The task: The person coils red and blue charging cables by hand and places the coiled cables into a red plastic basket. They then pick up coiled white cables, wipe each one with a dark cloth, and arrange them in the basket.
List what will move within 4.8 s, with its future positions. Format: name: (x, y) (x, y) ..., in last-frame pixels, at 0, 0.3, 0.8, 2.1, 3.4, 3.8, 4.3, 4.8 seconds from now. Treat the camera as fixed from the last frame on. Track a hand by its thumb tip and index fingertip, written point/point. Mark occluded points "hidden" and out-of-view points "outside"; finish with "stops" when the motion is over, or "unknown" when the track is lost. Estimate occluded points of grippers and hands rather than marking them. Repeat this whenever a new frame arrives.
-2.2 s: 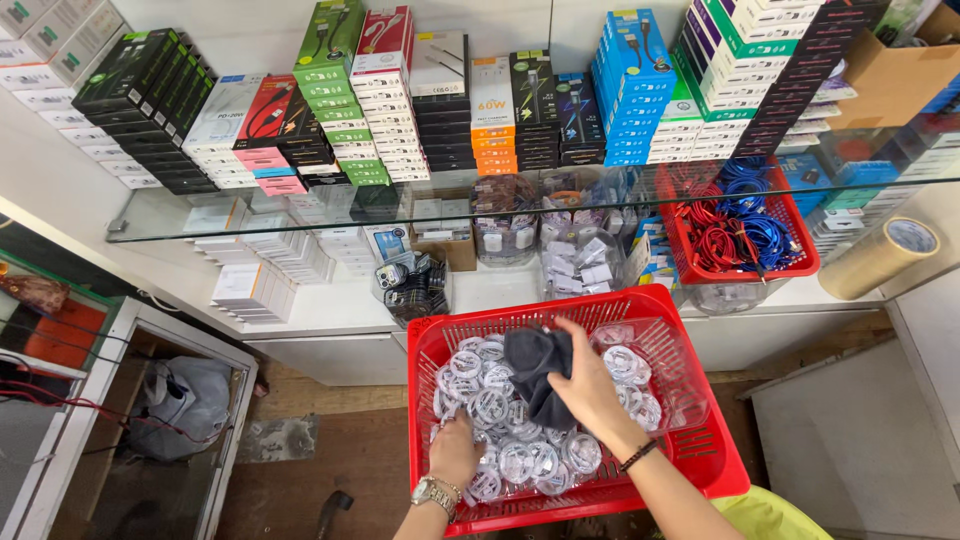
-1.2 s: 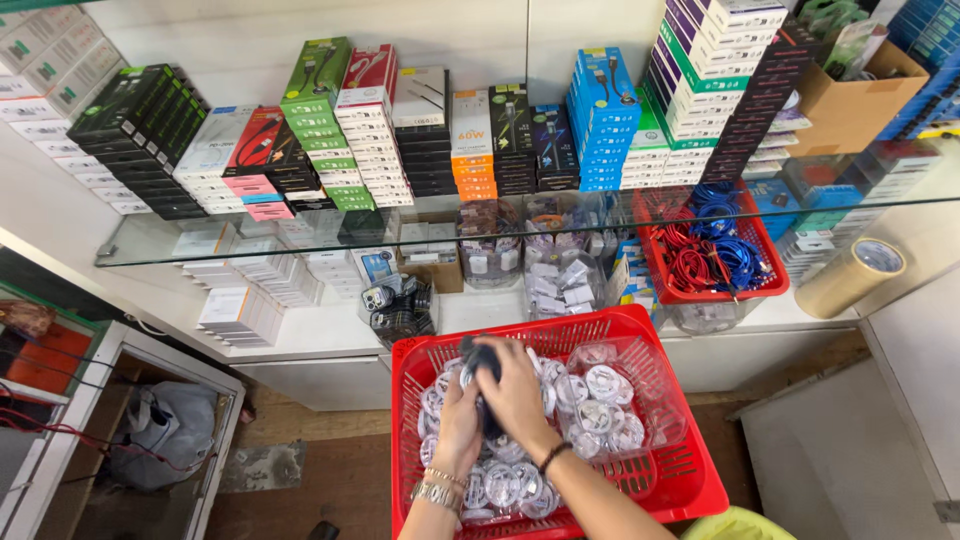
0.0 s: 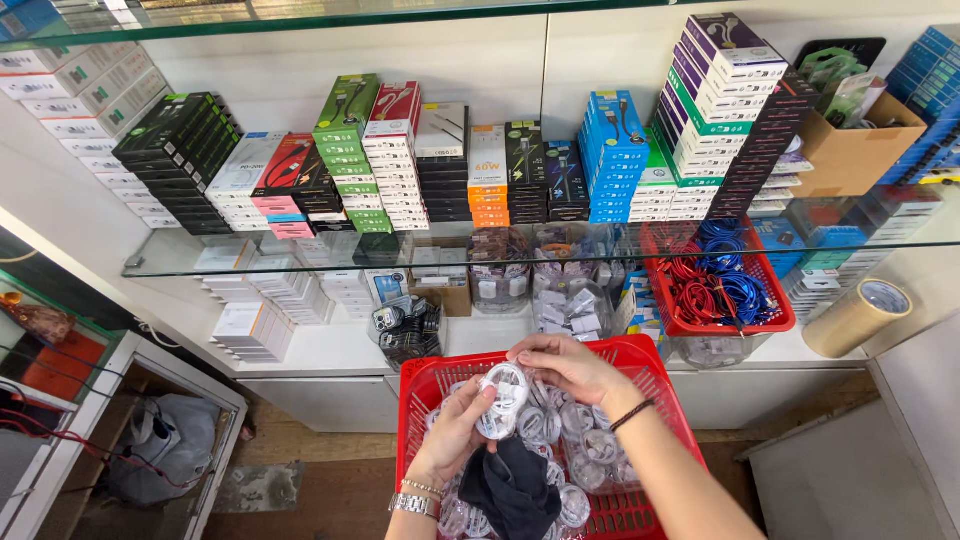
dark cloth: (510, 488) (510, 488) (510, 488) (510, 488) (510, 488) (522, 455) (537, 439) (483, 388)
coiled white cable: (502, 397) (496, 382) (521, 377) (600, 370) hidden hidden hidden hidden
coiled white cable: hidden hidden hidden hidden hidden (457, 414) (498, 418) (466, 385)
left hand: (490, 388)/(504, 385) (483, 371)/(496, 366) (493, 371)/(503, 361) (593, 359)/(590, 347) (440, 443)/(447, 428) (476, 451)/(478, 429) (517, 410)/(514, 398) (463, 380)/(475, 367)
right hand: (519, 358)/(508, 357) (526, 362)/(500, 356) (543, 369)/(531, 362) (620, 370)/(607, 367) (534, 419)/(538, 416) (537, 472)/(534, 440) (539, 442)/(549, 415) (493, 379)/(502, 357)

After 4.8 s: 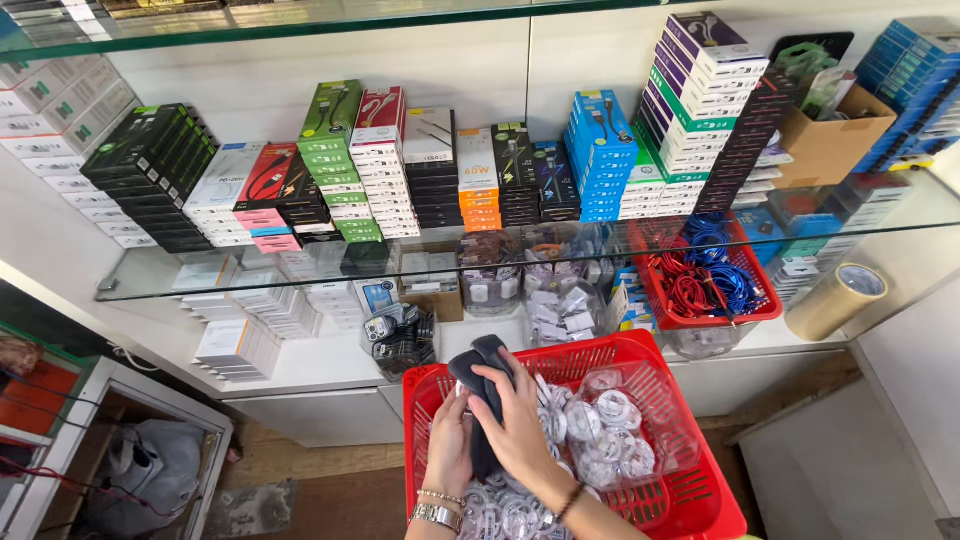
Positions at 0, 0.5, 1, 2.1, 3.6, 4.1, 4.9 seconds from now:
dark cloth: (483, 393) (504, 396) (526, 398) (487, 450) (544, 471) (521, 451) (533, 462)
coiled white cable: (462, 390) (473, 373) (481, 386) (606, 410) hidden hidden hidden
coiled white cable: hidden hidden hidden hidden (517, 396) (487, 416) (564, 409)
left hand: (460, 386)/(471, 372) (467, 375)/(478, 359) (479, 386)/(481, 361) (583, 406)/(569, 383) (518, 390)/(516, 384) (480, 411)/(484, 394) (552, 395)/(553, 366)
right hand: (491, 383)/(499, 360) (487, 377)/(499, 349) (503, 385)/(506, 360) (609, 434)/(604, 432) (551, 434)/(555, 405) (529, 393)/(521, 383) (578, 398)/(562, 382)

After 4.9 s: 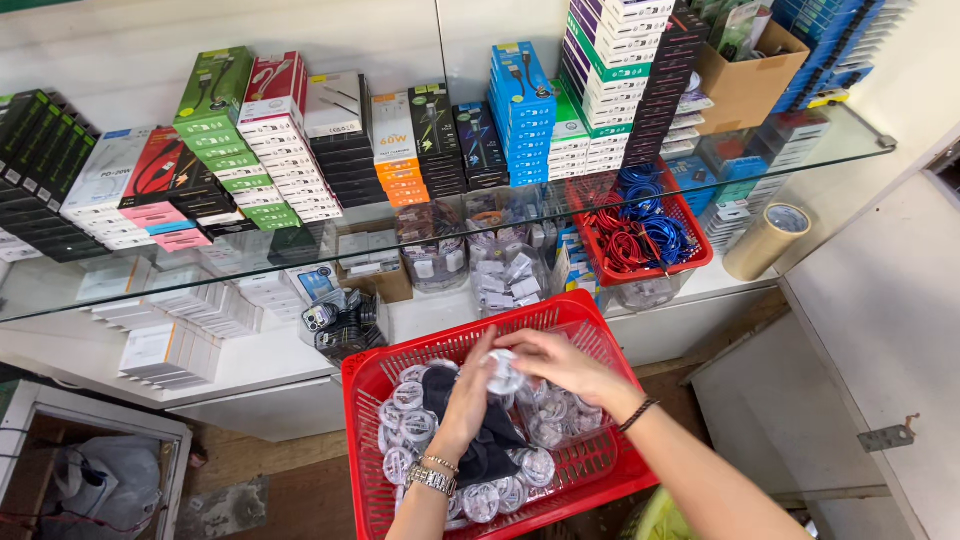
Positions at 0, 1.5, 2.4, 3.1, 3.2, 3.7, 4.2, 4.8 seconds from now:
dark cloth: (477, 428) (447, 364) (472, 448) (472, 448) (472, 448) (456, 423) (472, 415) (418, 397)
coiled white cable: hidden (443, 405) (504, 368) (555, 374) hidden hidden hidden hidden
coiled white cable: hidden hidden hidden hidden hidden hidden (402, 416) (410, 393)
left hand: (490, 360)/(492, 332) (446, 394)/(460, 388) (496, 369)/(490, 343) (391, 397)/(386, 389) (379, 399)/(376, 389) (413, 448)/(405, 419) (429, 432)/(418, 414) (430, 388)/(430, 372)
right hand: (517, 360)/(502, 346) (465, 362)/(481, 331) (507, 370)/(509, 344) (531, 380)/(544, 368) (512, 350)/(522, 348) (480, 421)/(488, 396) (494, 407)/(495, 380) (449, 355)/(463, 334)

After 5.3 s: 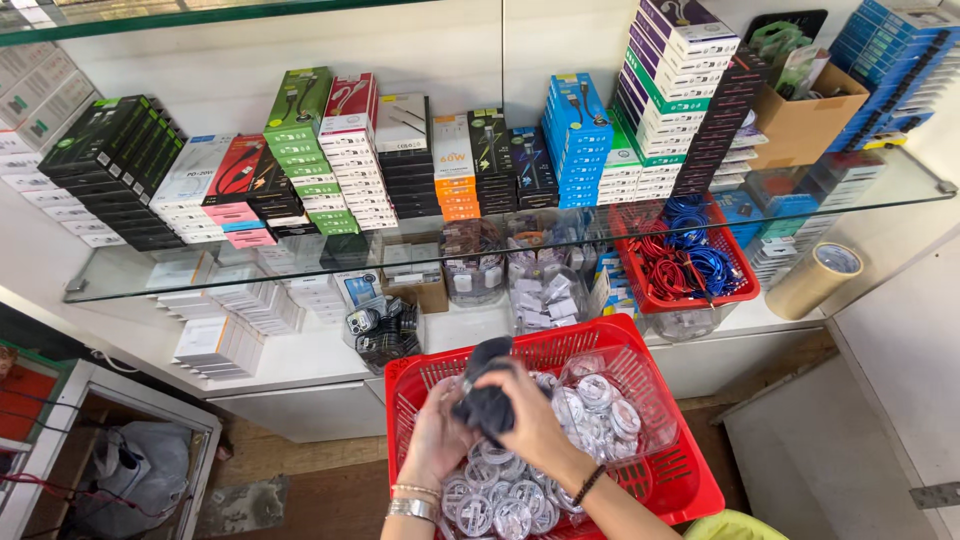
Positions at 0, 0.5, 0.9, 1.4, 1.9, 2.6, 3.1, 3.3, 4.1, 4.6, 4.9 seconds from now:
dark cloth: (485, 393) (485, 428) (499, 449) (499, 449) (484, 435) (525, 374) (527, 390) (525, 394) (508, 368) (472, 355) (481, 349)
coiled white cable: (458, 396) (434, 394) (592, 383) (597, 424) hidden hidden hidden hidden hidden hidden hidden
coiled white cable: hidden hidden hidden hidden hidden hidden (452, 423) (478, 422) (465, 396) (508, 383) (534, 375)
left hand: (447, 386)/(470, 379) (423, 392)/(426, 372) (579, 388)/(563, 353) (499, 389)/(496, 375) (482, 436)/(485, 424) (515, 464)/(471, 415) (470, 424)/(453, 398) (495, 432)/(463, 392) (466, 408)/(457, 385) (462, 358)/(457, 347) (462, 351)/(458, 336)
right hand: (482, 424)/(486, 385) (474, 394)/(493, 375) (587, 389)/(584, 364) (580, 422)/(577, 416) (477, 480)/(484, 418) (544, 361)/(556, 343) (542, 385)/(542, 352) (534, 388)/(535, 358) (497, 348)/(501, 339) (480, 338)/(492, 329) (483, 343)/(501, 324)

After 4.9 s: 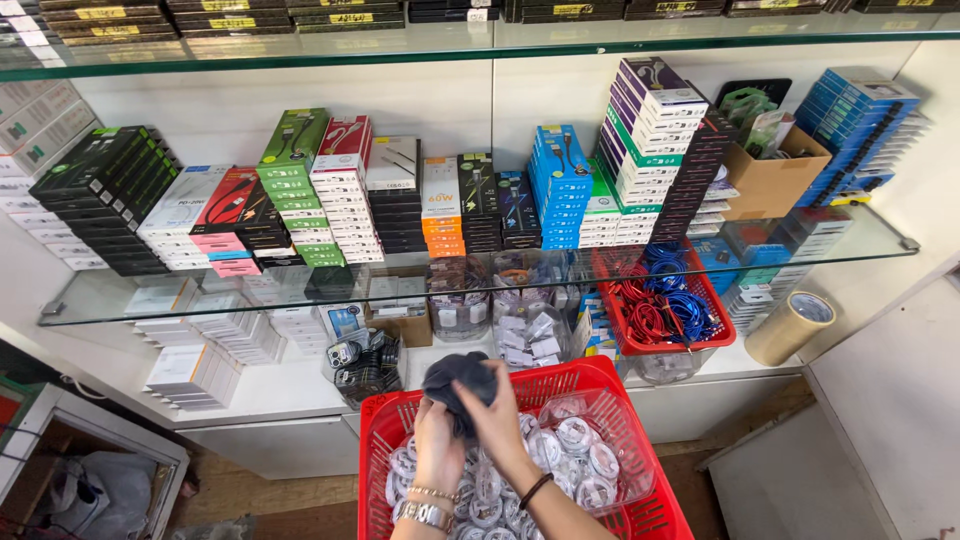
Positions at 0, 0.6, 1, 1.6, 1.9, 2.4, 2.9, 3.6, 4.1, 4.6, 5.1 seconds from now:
dark cloth: (459, 387) (437, 474) (437, 474) (459, 451) (542, 432) (566, 447) (543, 437) (498, 416) (467, 476) (475, 539) (475, 539)
coiled white cable: (513, 414) (567, 399) (565, 457) hidden hidden hidden hidden hidden hidden hidden hidden
coiled white cable: hidden hidden hidden hidden hidden hidden (498, 464) (469, 431) (418, 412) (542, 436) (572, 432)
left hand: (442, 387)/(439, 372) (543, 423)/(515, 376) (543, 445)/(512, 409) (449, 405)/(447, 391) (480, 443)/(472, 444) (519, 475)/(496, 428) (506, 452)/(493, 442) (462, 430)/(467, 415) (409, 409)/(409, 393) (549, 433)/(523, 371) (552, 407)/(538, 380)
right hand: (463, 380)/(482, 361) (565, 416)/(560, 394) (559, 469)/(554, 439) (465, 459)/(465, 417) (546, 406)/(541, 385) (582, 419)/(568, 408) (551, 415)/(549, 395) (492, 390)/(514, 377) (453, 452)/(476, 428) (553, 454)/(527, 418) (585, 445)/(582, 441)

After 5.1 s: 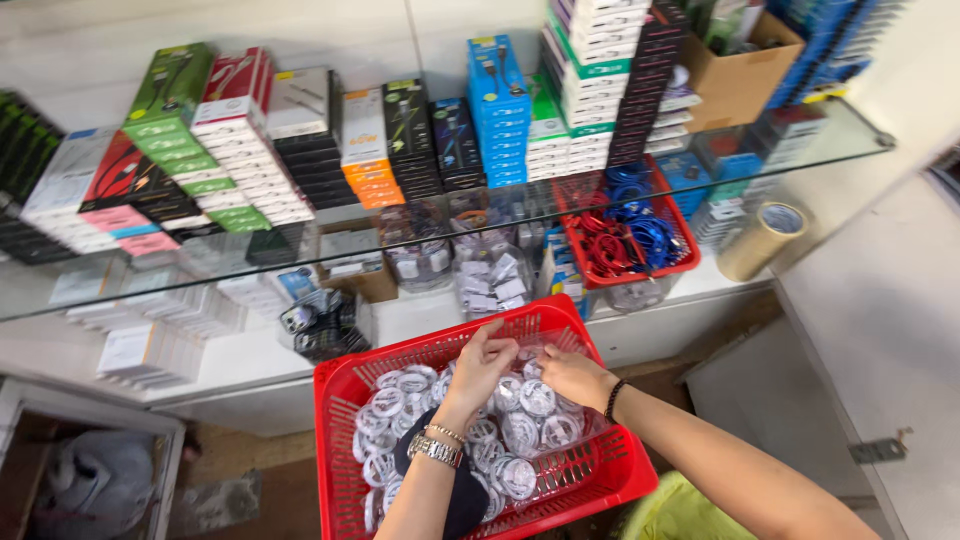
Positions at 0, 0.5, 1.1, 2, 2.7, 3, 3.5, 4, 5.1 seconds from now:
dark cloth: (447, 477) (447, 477) (429, 454) (427, 373) (426, 492) (426, 492) (426, 492) (413, 480) (429, 371)
coiled white cable: hidden hidden (409, 382) (437, 387) (489, 369) (567, 378) (544, 382) hidden hidden
coiled white cable: hidden hidden hidden hidden hidden hidden hidden (404, 401) (417, 384)
left hand: (514, 347)/(501, 320) (377, 400)/(370, 393) (423, 386)/(420, 368) (430, 409)/(431, 382) (477, 391)/(485, 364) (531, 403)/(522, 350) (412, 403)/(411, 391) (416, 402)/(414, 395) (418, 395)/(406, 368)
right hand: (552, 379)/(550, 375) (539, 379)/(522, 368) (450, 499)/(431, 467) (453, 332)/(448, 326) (514, 358)/(493, 365) (570, 381)/(560, 362) (547, 390)/(535, 380) (449, 462)/(453, 414) (462, 337)/(468, 327)

